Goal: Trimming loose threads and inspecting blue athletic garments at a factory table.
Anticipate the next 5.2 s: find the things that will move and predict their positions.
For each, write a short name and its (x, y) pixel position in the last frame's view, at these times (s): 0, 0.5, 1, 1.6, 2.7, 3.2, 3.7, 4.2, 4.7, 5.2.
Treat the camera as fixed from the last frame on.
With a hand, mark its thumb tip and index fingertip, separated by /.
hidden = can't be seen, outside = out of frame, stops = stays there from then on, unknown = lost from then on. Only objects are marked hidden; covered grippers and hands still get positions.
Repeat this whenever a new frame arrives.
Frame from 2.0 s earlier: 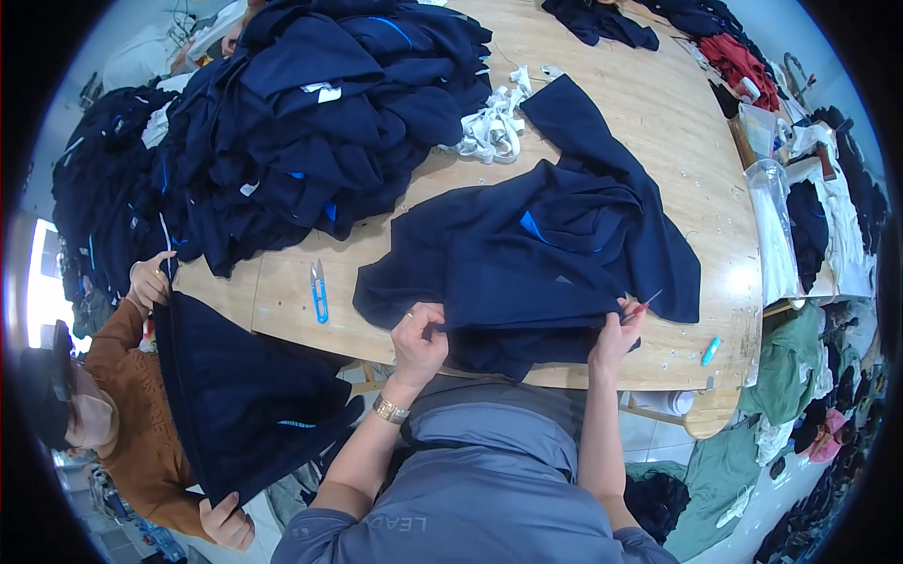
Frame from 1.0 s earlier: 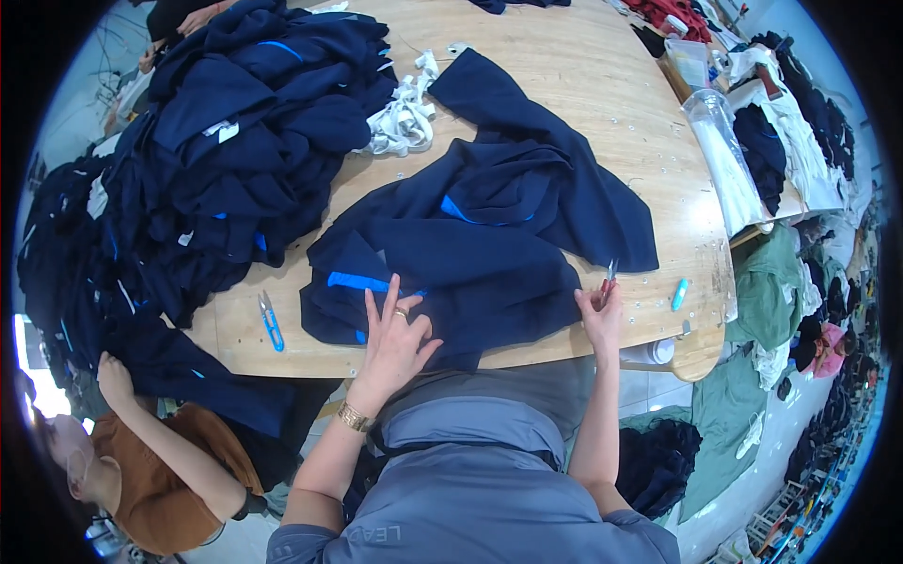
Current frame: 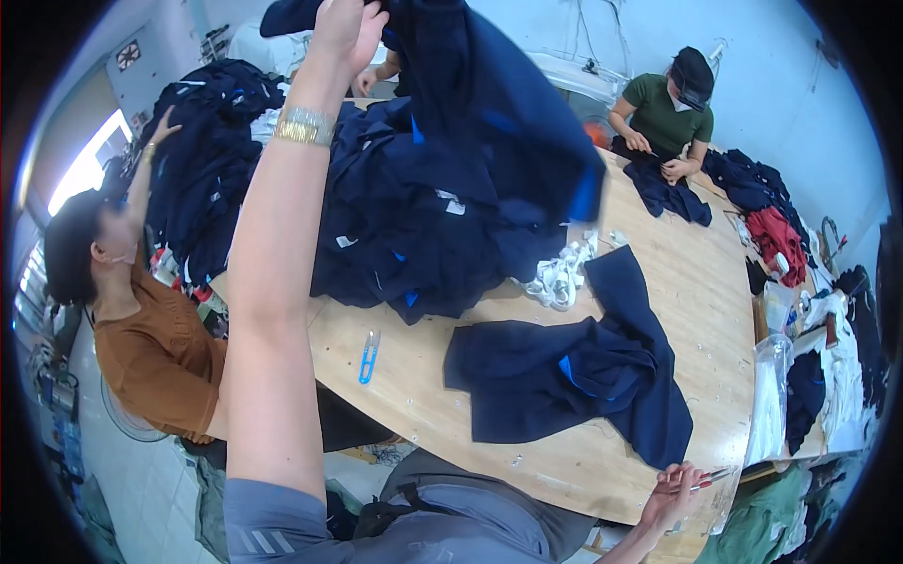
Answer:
navy athletic shorts with blue stripe: (550, 374) (550, 374) (556, 375) (609, 381) (592, 428) (646, 468) (599, 406) (582, 397) (559, 393) (534, 400)
red thread snips: (701, 481) (680, 479) (628, 457) (694, 375) (602, 425) (614, 430) (678, 480) (608, 437) (592, 439) (614, 438)
left hand: outside (433, 214)/(432, 210) (504, 390)/(507, 364) (478, 287)/(478, 294) (585, 413)/(581, 420) (577, 407)/(586, 423) (590, 388)/(593, 398) (594, 398)/(592, 395) (593, 400)/(590, 395) (565, 421)/(575, 443)
right hand: (692, 472)/(693, 471) (663, 466)/(668, 475) (617, 446)/(626, 454) (651, 375)/(671, 384) (581, 431)/(594, 435) (606, 433)/(615, 434) (659, 460)/(660, 476) (597, 440)/(604, 454) (578, 443)/(596, 454) (593, 437)/(607, 446)

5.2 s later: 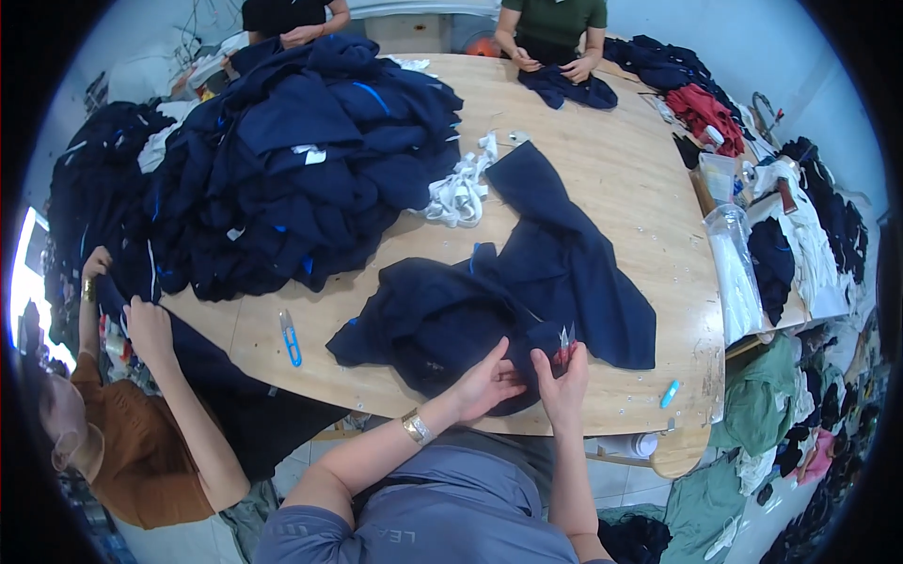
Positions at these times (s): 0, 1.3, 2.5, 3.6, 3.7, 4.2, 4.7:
navy athletic shorts with blue stripe: (444, 331) (452, 329) (444, 310) (441, 346) (441, 346) (453, 331) (457, 339)
red thread snips: (564, 347) (566, 382) (591, 280) (530, 345) (518, 349) (464, 357) (571, 311)
left hand: (503, 341)/(525, 361) (425, 349)/(438, 343) (396, 292)/(416, 285) (358, 340)/(373, 346) (362, 339)/(374, 345) (396, 346)/(451, 360) (427, 352)/(432, 374)
right hand: (539, 351)/(560, 356) (551, 394)/(570, 382) (559, 277)/(576, 290) (505, 351)/(517, 359) (493, 353)/(506, 361) (452, 382)/(475, 363) (567, 326)/(575, 319)

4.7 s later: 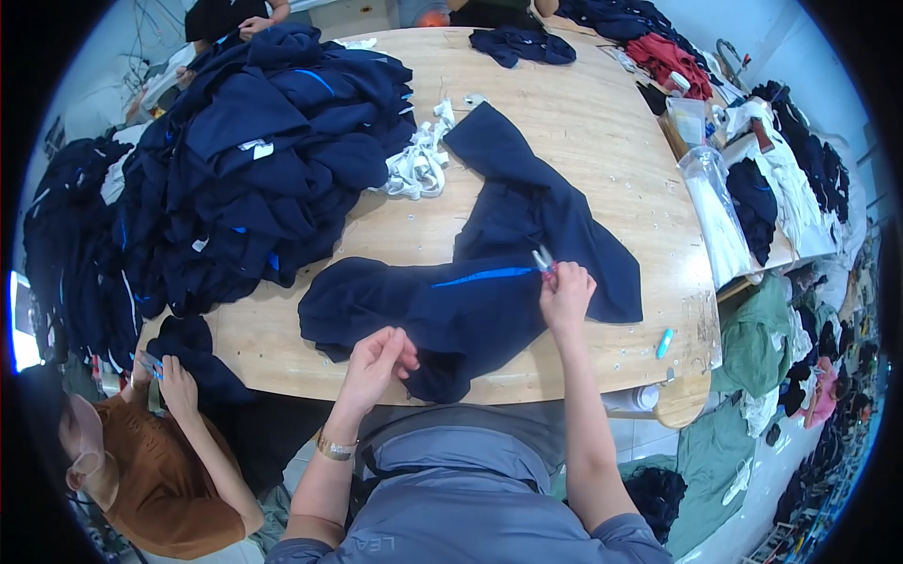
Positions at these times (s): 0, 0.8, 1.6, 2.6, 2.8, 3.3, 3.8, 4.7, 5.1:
navy athletic shorts with blue stripe: (430, 313) (385, 327) (367, 320) (381, 319) stops
red thread snips: (546, 266) (455, 282) (478, 367) (501, 343) (494, 350) (483, 349) (474, 353) stops
left hand: (400, 331)/(410, 353) (382, 327)/(363, 314) (377, 306)/(391, 306) (423, 314)/(424, 327) (410, 311)/(418, 322) (424, 319)/(447, 329) (419, 319)/(426, 347) stops
right hand: (545, 282)/(551, 275) (428, 285)/(450, 292) (455, 358)/(472, 365) (478, 336)/(478, 328) (475, 338)/(477, 338) (469, 354)/(488, 356) (464, 361)/(485, 361) stops

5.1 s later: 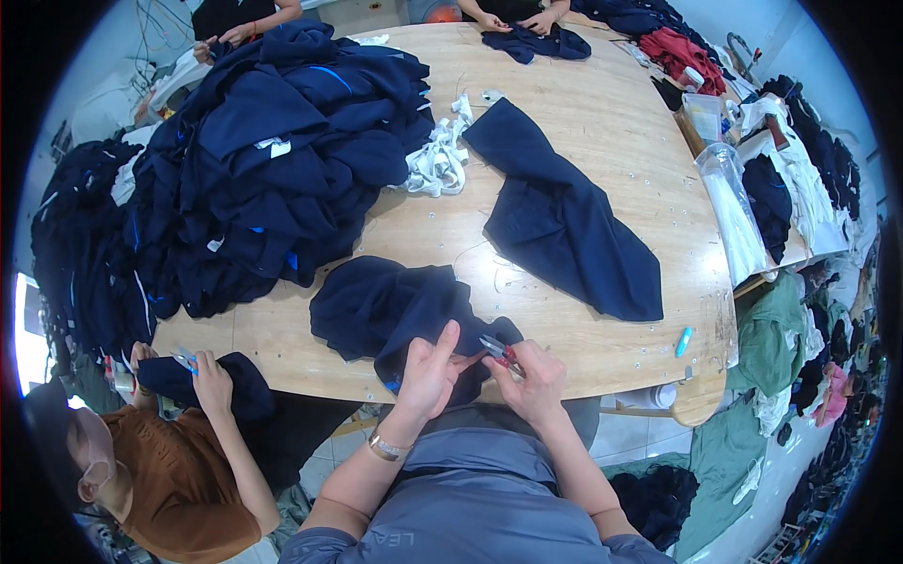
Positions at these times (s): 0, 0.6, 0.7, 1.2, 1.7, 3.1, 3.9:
red thread snips: (501, 352) (501, 353) (500, 353) (499, 355) (515, 350) (524, 323) (509, 330)
left hand: (450, 321)/(458, 353) (446, 319)/(451, 367) (447, 321)/(449, 373) (446, 318)/(450, 354) (440, 317)/(460, 340) (439, 289)/(446, 307) (445, 292)/(450, 308)
right hand: (491, 362)/(508, 360) (487, 364)/(511, 365) (486, 363)/(510, 366) (486, 363)/(509, 365) (489, 358)/(517, 352) (494, 333)/(521, 331) (496, 341)/(524, 340)

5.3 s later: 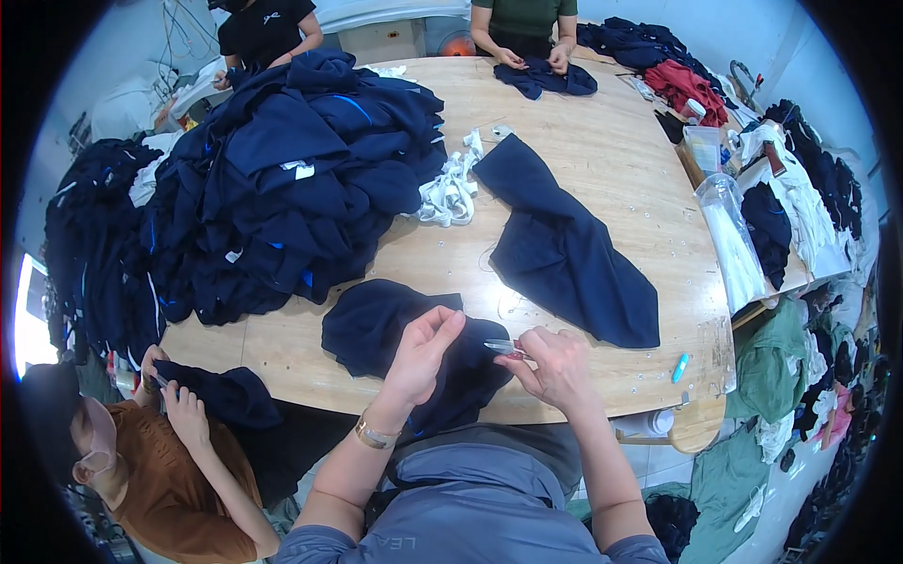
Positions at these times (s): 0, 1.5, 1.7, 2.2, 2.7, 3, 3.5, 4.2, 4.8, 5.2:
navy athletic shorts with blue stripe: (415, 347) (414, 346) (416, 346) (417, 346) (419, 348) (419, 346) (417, 348) (434, 347) (418, 341) (417, 333)
red thread snips: (508, 350) (506, 348) (506, 348) (505, 343) (531, 323) (519, 344) (501, 338) (551, 293) (512, 355) (489, 365)
left hand: (461, 316)/(464, 327) (467, 322)/(471, 326) (464, 317)/(469, 325) (463, 317)/(468, 324) (464, 316)/(471, 323) (472, 310)/(481, 310) (471, 310)/(484, 295) (437, 292)/(428, 285) (417, 358)/(423, 360) (400, 335)/(416, 329)
right hand: (495, 364)/(528, 356) (497, 361)/(526, 356) (499, 361)/(528, 357) (500, 355)/(527, 352) (504, 343)/(525, 332) (495, 337)/(500, 323) (485, 340)/(486, 320) (519, 303)/(525, 308) (483, 360)/(484, 352) (466, 369)/(471, 367)

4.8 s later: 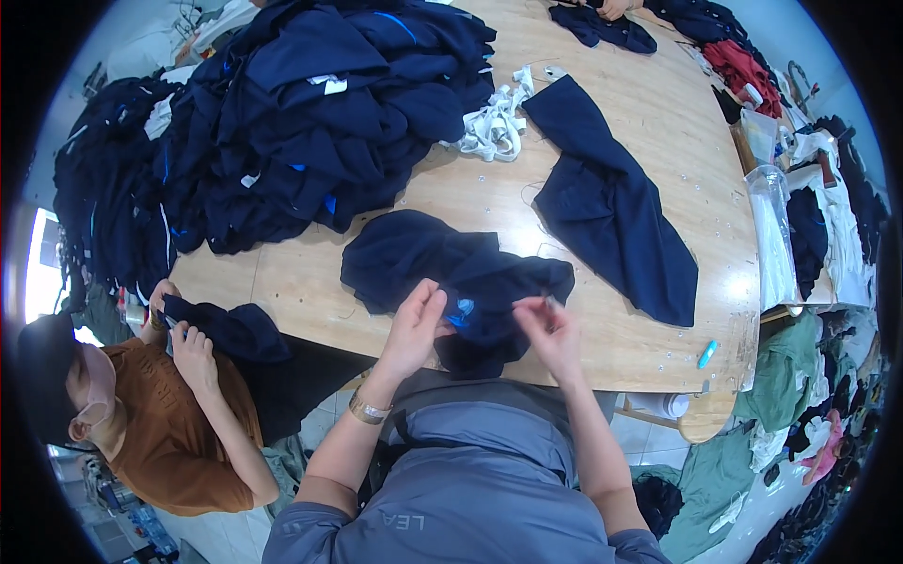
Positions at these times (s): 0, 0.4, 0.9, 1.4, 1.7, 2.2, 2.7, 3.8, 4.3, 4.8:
navy athletic shorts with blue stripe: (449, 282) (450, 273) (451, 272) (466, 289) (496, 292) (503, 286) (495, 284) (474, 257) (471, 270) (465, 264)
red thread snips: (549, 310) (524, 318) (526, 327) (602, 274) (728, 312) (745, 294) (509, 216) (602, 314) (585, 297) (565, 286)
left hand: (446, 300)/(452, 303) (432, 274)/(451, 269) (466, 271)/(477, 268) (432, 264)/(446, 265) (406, 260)/(395, 250) (406, 244)/(394, 227) (396, 251)/(379, 241) (507, 275)/(498, 260) (547, 319)/(560, 338) (473, 275)/(480, 251)
right hand: (517, 311)/(519, 302) (499, 319)/(504, 318) (508, 314)/(528, 292) (584, 274)/(589, 291) (714, 297)/(707, 311) (735, 277)/(722, 289) (497, 226)/(493, 221) (589, 311)/(577, 315) (555, 292)/(558, 297) (525, 279)/(534, 263)

